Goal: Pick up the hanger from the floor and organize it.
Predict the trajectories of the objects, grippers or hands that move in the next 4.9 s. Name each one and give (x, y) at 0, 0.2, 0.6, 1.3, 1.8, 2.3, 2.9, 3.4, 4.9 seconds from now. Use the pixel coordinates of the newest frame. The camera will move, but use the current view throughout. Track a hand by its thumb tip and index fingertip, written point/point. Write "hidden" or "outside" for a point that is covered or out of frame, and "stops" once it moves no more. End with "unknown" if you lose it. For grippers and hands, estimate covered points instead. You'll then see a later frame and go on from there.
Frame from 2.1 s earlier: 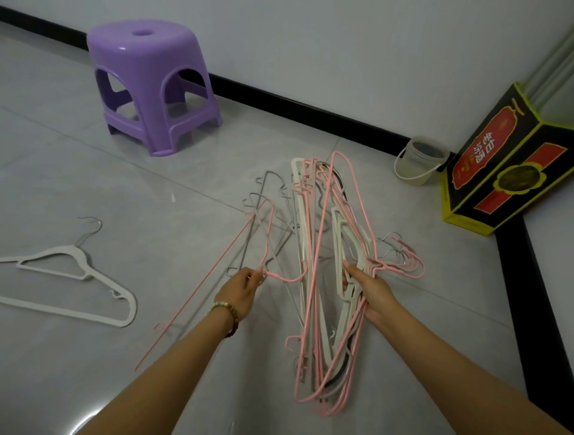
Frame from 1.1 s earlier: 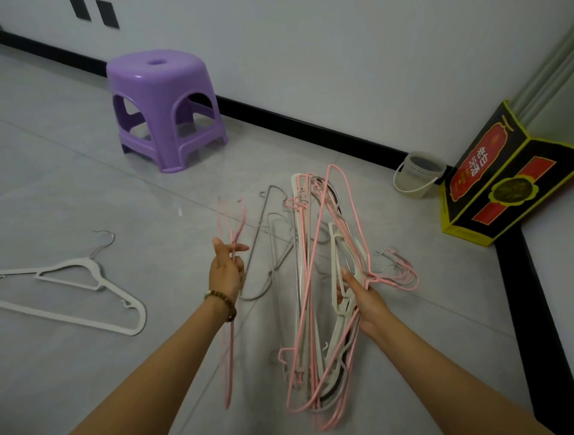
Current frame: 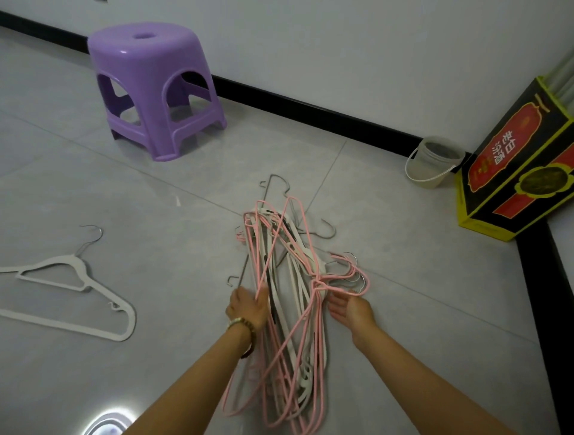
large bunch of pink and white hangers: (291, 305) (292, 307) (307, 307) (292, 272) (252, 282) (266, 295) (260, 294) (260, 294) (283, 217)
grey wire hanger: (262, 229) (262, 229) (262, 229) (242, 264) hidden hidden hidden hidden hidden
wide white plastic hanger: (56, 291) (56, 291) (56, 291) (56, 291) (39, 292) (157, 271) (171, 271) (238, 237) (290, 202)
left hand: (262, 284)/(248, 291) (276, 285)/(262, 294) (291, 288)/(279, 283) (240, 317)/(250, 336) (154, 303)/(133, 293) (186, 349)/(203, 316) (153, 286)/(169, 301) (213, 276)/(218, 266) (279, 212)/(272, 215)
right hand: (342, 299)/(332, 297) (325, 303)/(325, 291) (303, 298)/(314, 301) (292, 266)/(296, 273) (255, 278)/(259, 282) (271, 285)/(287, 289) (194, 291)/(213, 281) (243, 275)/(243, 274) (292, 220)/(298, 225)

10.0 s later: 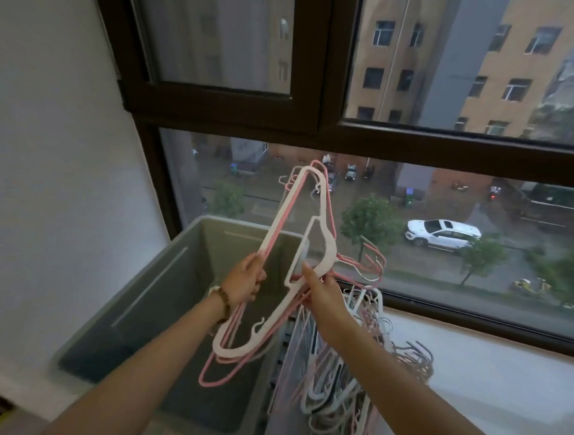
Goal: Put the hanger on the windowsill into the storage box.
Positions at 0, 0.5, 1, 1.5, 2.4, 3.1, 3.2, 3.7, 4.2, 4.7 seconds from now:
wide white plastic hanger: (289, 262) (230, 298) (230, 326) (215, 339) (219, 347) stops
small bunch of pink and white hangers: (289, 267) (230, 301) (230, 329) (216, 340) (215, 349) stops
bunch of pink, white and black hangers: hidden hidden hidden hidden (330, 342) (348, 346) (354, 349) (358, 359) (363, 354) (375, 322)
left hand: (263, 252)/(271, 260) (194, 282)/(203, 289) (203, 306)/(211, 305) (207, 299)/(212, 298) (334, 321)/(319, 316) (356, 332)/(363, 349) (367, 342)/(381, 359) (338, 351)/(330, 349) (347, 353)/(337, 351) (374, 316)/(362, 303)
right hand: (303, 267)/(298, 271) (210, 307)/(209, 311) (208, 337)/(206, 343) (223, 317)/(229, 324) (363, 339)/(379, 337) (365, 344)/(365, 359) (363, 340)/(365, 361) (374, 361)/(373, 364) (371, 361)/(381, 361) (383, 328)/(382, 333)

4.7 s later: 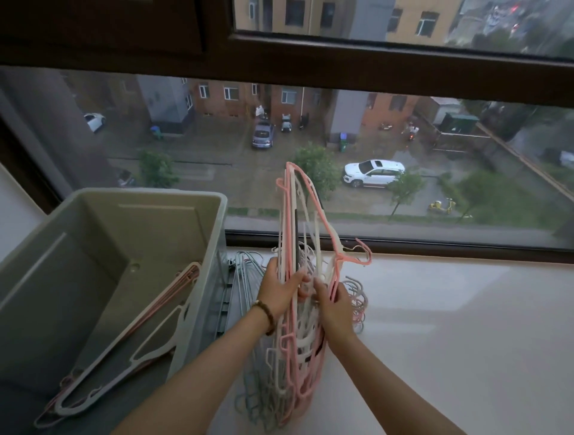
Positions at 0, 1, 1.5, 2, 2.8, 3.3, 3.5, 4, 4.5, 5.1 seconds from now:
bunch of pink, white and black hangers: (307, 274) (289, 209) (176, 158) (122, 142) (55, 191) (99, 260) (125, 303) (145, 327) (119, 340) (125, 338)
thin white hanger: hidden hidden (76, 118) outside hidden hidden hidden hidden hidden hidden
left hand: (304, 268)/(291, 257) (280, 203)/(271, 209) (84, 129)/(131, 138) outside outside (45, 229)/(55, 229) (87, 273)/(98, 264) (114, 287)/(117, 277) (104, 271)/(107, 265) (260, 236)/(263, 238)
right hand: (316, 278)/(316, 282) (283, 220)/(290, 231) (154, 166)/(168, 189) (82, 158)/(87, 177) outside/(28, 203) (68, 243)/(96, 239) (102, 289)/(110, 289) (119, 319)/(134, 334) (121, 277)/(152, 260) (292, 269)/(314, 249)

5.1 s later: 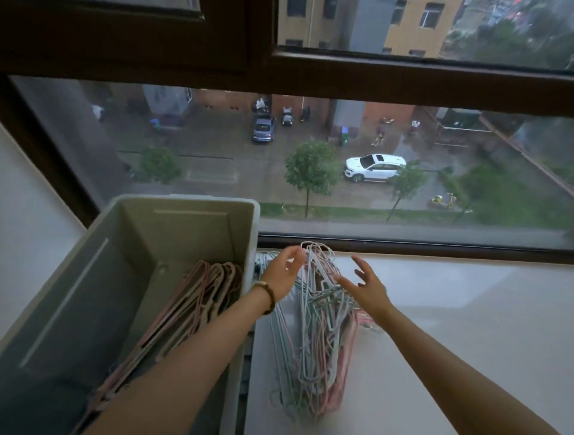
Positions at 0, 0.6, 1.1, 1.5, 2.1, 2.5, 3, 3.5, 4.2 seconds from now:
bunch of grey wire hangers: (305, 327) (322, 313) (319, 301) (299, 324) (325, 316) (334, 320) (359, 279) (364, 247) (353, 248)
left hand: (307, 248)/(304, 247) (313, 311)/(313, 311) (306, 300)/(306, 299) (290, 330)/(268, 321) (323, 336)/(319, 322) (333, 340)/(326, 327) (349, 294)/(340, 283) (347, 243)/(349, 246) (329, 243)/(335, 244)
right hand: (333, 277)/(349, 256) (332, 314)/(348, 307) (331, 309)/(339, 299) (311, 334)/(320, 321) (342, 331)/(345, 325) (349, 337)/(351, 334) (356, 313)/(362, 307) (357, 266)/(370, 253) (404, 254)/(381, 262)

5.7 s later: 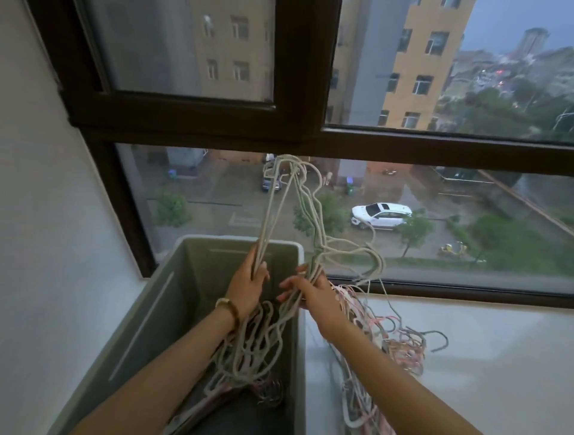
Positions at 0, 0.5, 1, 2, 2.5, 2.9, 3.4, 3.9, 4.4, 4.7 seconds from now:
bunch of grey wire hangers: (285, 265) (207, 325) (213, 354) (223, 362) stops
green wire hanger: hidden (380, 345) (380, 345) (380, 345) (380, 345) (384, 341) (380, 315) (381, 313) (378, 309) (383, 312)
left hand: (264, 260)/(266, 243) (186, 321)/(189, 286) (199, 341)/(205, 326) (255, 278)/(255, 272) (351, 321)/(338, 320) (348, 349)/(334, 351) (341, 353)/(333, 349) (345, 366)/(349, 377) (348, 361)/(345, 372) (349, 361)/(345, 375)
right hand: (292, 279)/(296, 273) (213, 338)/(220, 323) (204, 372)/(216, 362) (297, 290)/(308, 271) (396, 338)/(400, 336) (391, 337)/(390, 338) (396, 310)/(388, 307) (396, 306)/(389, 302) (395, 306)/(388, 302) (397, 305)/(392, 299)

